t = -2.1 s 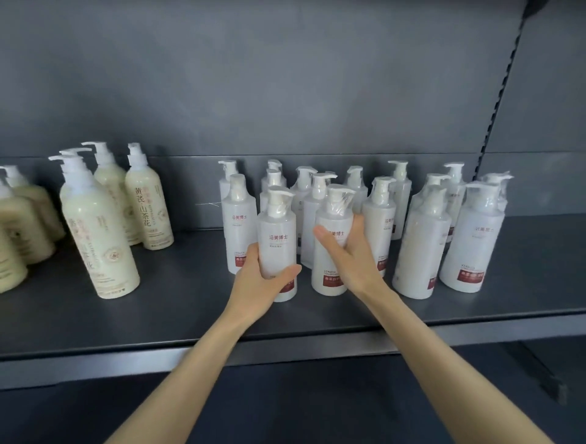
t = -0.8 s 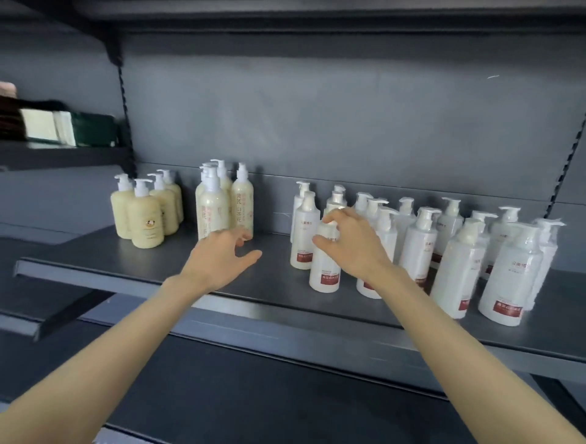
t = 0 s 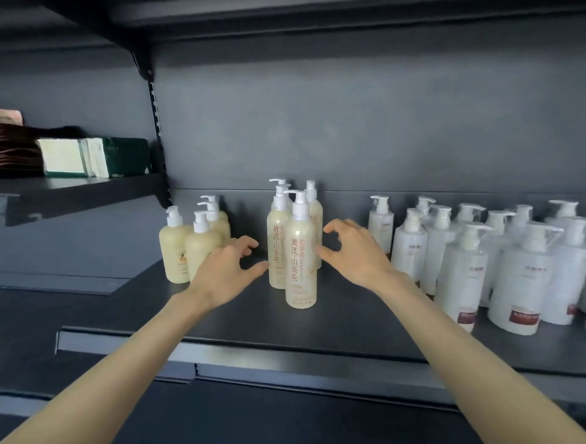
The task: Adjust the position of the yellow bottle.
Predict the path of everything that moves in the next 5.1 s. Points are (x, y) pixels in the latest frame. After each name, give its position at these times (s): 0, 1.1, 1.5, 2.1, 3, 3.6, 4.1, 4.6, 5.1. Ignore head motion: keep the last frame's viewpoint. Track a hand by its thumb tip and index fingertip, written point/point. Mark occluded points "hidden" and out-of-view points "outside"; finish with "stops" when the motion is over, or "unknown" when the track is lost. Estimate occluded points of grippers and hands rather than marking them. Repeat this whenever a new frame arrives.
short yellow pump bottle: (203, 249) (203, 249) (208, 259) stops
short yellow pump bottle: (220, 220) (220, 220) (220, 220) (220, 220) (208, 221) (208, 223) (200, 219) (196, 217) (149, 207)
short yellow pump bottle: (219, 233) (219, 233) (219, 233) (219, 233) (214, 233) (239, 227) (235, 226) (232, 225) (198, 213)
left hand: (267, 259)/(257, 241) (178, 263)/(168, 244) (180, 242)/(172, 222) (175, 243)/(179, 220) (203, 190)/(208, 189) (212, 195)/(216, 198) (207, 193)/(211, 197) (206, 195)/(210, 193) (154, 210)/(175, 211)
right hand: (314, 243)/(323, 230) (209, 253)/(224, 234) (188, 250)/(205, 230) (185, 247)/(215, 227) (209, 203)/(213, 206) (236, 195)/(238, 199) (232, 195)/(234, 197) (228, 195)/(233, 198) (190, 217)/(212, 204)

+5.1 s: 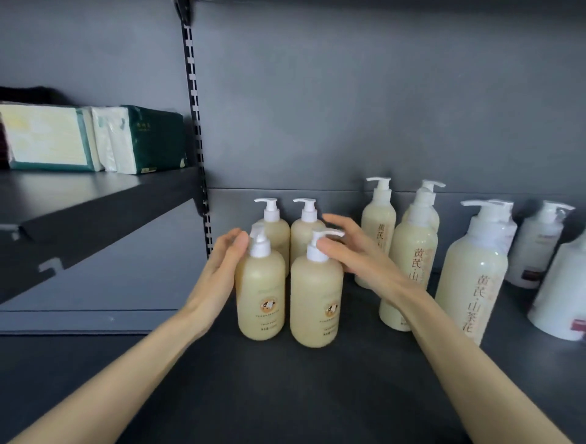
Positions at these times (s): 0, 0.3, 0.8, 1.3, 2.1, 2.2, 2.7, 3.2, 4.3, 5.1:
short yellow pump bottle: (261, 293) (262, 289) (277, 270) (273, 273) (271, 272) (271, 272) (271, 272) (271, 272) (278, 276) (278, 276)
short yellow pump bottle: (316, 298) (315, 294) (323, 271) (315, 272) stops
left hand: (247, 234)/(247, 227) (282, 301)/(256, 258) (291, 295)/(262, 263) (283, 297)/(261, 264) (281, 300)/(262, 269) (281, 300)/(262, 269) (281, 300)/(261, 268) (280, 302)/(263, 278) (383, 170)/(371, 151) (386, 181)/(386, 177)
right hand: (309, 245)/(314, 219) (301, 295)/(309, 247) (317, 281)/(334, 232) (312, 292)/(326, 246) (315, 292)/(325, 251) (314, 293)/(326, 252) (315, 293)/(325, 253) (315, 293)/(325, 254) (435, 156)/(435, 140) (423, 182)/(419, 184)

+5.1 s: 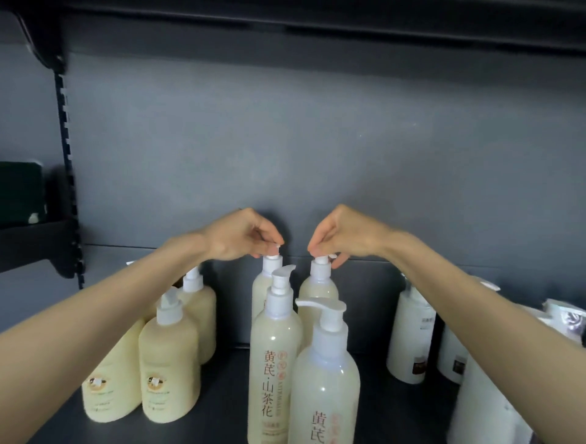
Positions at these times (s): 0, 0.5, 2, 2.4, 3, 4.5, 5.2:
tall cream pump bottle: (266, 295) (272, 290) (270, 281) stops
tall cream pump bottle: (317, 300) (317, 297) (313, 313) stops
tall cream pump bottle: (274, 375) (274, 375) (274, 375) (272, 384) (275, 358) (278, 347) (276, 347)
tall cream pump bottle: (324, 403) (324, 403) (324, 403) (321, 429) (332, 365) (321, 348) (321, 349)
left hand: (275, 249)/(280, 243) (283, 246)/(287, 239) (277, 229)/(281, 234) (269, 341)/(252, 314) (287, 379)/(271, 351) (289, 410)/(267, 361) (283, 408)/(266, 359)
right hand: (316, 252)/(311, 254) (318, 244)/(315, 246) (323, 243)/(325, 242) (323, 365)/(320, 328) (319, 359)/(337, 292) (316, 380)/(332, 324) (316, 378)/(332, 323)

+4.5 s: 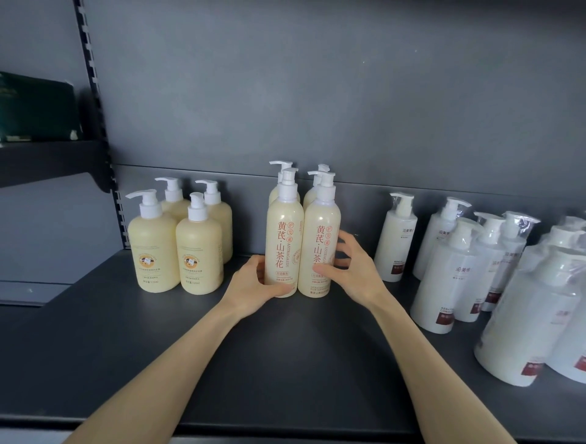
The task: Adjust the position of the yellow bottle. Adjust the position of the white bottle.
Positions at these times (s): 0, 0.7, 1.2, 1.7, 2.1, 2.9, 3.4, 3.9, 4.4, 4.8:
tall cream pump bottle: (284, 245) (283, 245) (282, 245) (280, 234) stops
tall cream pump bottle: (319, 248) (319, 248) (318, 248) (322, 261) stops
white pump bottle with red label: (436, 241) (436, 241) (436, 241) (436, 241) (436, 241) (436, 241) (445, 232) (438, 232) (434, 234) (432, 234)
left hand: (293, 287)/(275, 257) (288, 286)/(274, 256) (287, 285)/(275, 256) (279, 292)/(269, 271) (328, 263)/(324, 249) (422, 195)/(415, 179) (413, 205)/(413, 201) (414, 203)/(417, 199) (411, 204)/(410, 197) (410, 203)/(410, 196)
right hand: (314, 266)/(328, 229) (314, 263)/(329, 228) (313, 263)/(329, 228) (324, 279)/(330, 256) (372, 246)/(374, 231) (463, 196)/(458, 184) (446, 203)/(443, 204) (435, 202)/(437, 202) (442, 206)/(436, 201) (442, 206)/(435, 201)

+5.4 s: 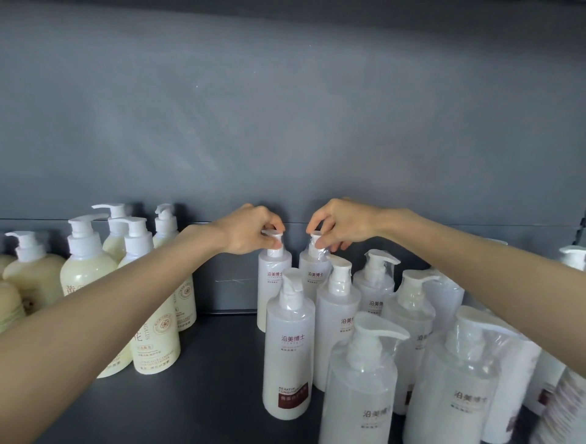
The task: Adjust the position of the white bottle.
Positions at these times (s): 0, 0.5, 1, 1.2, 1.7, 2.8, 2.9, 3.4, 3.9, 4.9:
white pump bottle with red label: (374, 293) (374, 293) (371, 306) (369, 294) (355, 280) (358, 280) stops
white pump bottle with red label: (443, 298) (443, 298) (460, 298) (445, 290) (421, 280) (404, 279) (403, 278) (401, 278) (406, 275) (406, 275)
white pump bottle with red label: (571, 279) (571, 279) (571, 279) (571, 279) (571, 279) (571, 279) (571, 279) (571, 279) (571, 279) outside
left hand: (280, 240)/(282, 229) (332, 224)/(330, 221) (378, 269)/(388, 262) (374, 260)/(373, 253) (363, 247)/(363, 241) (366, 245)/(369, 236) (366, 245)/(369, 235) (366, 244)/(368, 235) (379, 239)/(377, 227) (501, 257)/(500, 247)
right hand: (316, 245)/(309, 236) (385, 234)/(388, 230) (454, 276)/(435, 265) (437, 264)/(421, 256) (407, 248)/(397, 239) (398, 253)/(396, 241) (398, 253)/(394, 241) (397, 251)/(390, 240) (428, 249)/(413, 228) (567, 269)/(562, 262)

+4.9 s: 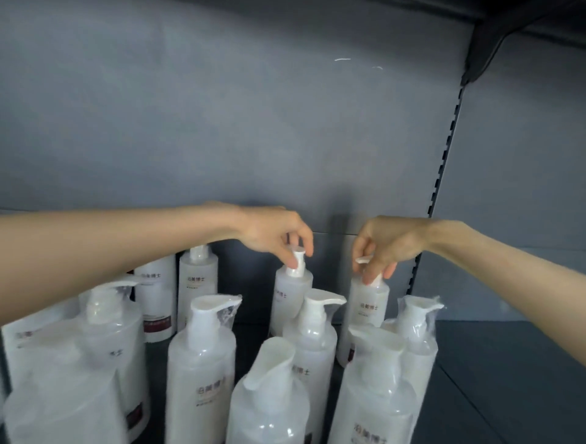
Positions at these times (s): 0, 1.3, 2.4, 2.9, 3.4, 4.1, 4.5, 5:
white pump bottle with red label: (290, 295) (247, 292) (250, 279) stops
white pump bottle with red label: (366, 307) (285, 291) (294, 282) stops
white pump bottle with red label: (371, 410) (371, 410) (371, 410) (371, 410) (371, 410) (376, 442) (382, 400) (355, 322)
white pump bottle with red label: (412, 366) (412, 366) (412, 366) (412, 366) (412, 366) (400, 380) (402, 359) (391, 322)
left hand: (299, 265)/(309, 255) (259, 249)/(252, 242) (274, 227)/(270, 230) (305, 240)/(293, 247) outside/(374, 427) outside/(342, 410) outside/(356, 387) (374, 353)/(339, 333)
right hand: (365, 282)/(359, 274) (285, 260)/(287, 251) (318, 243)/(321, 237) (366, 261)/(366, 259) (446, 377)/(425, 324) (426, 387)/(424, 324) (422, 363)/(415, 331) (400, 318)/(401, 294)

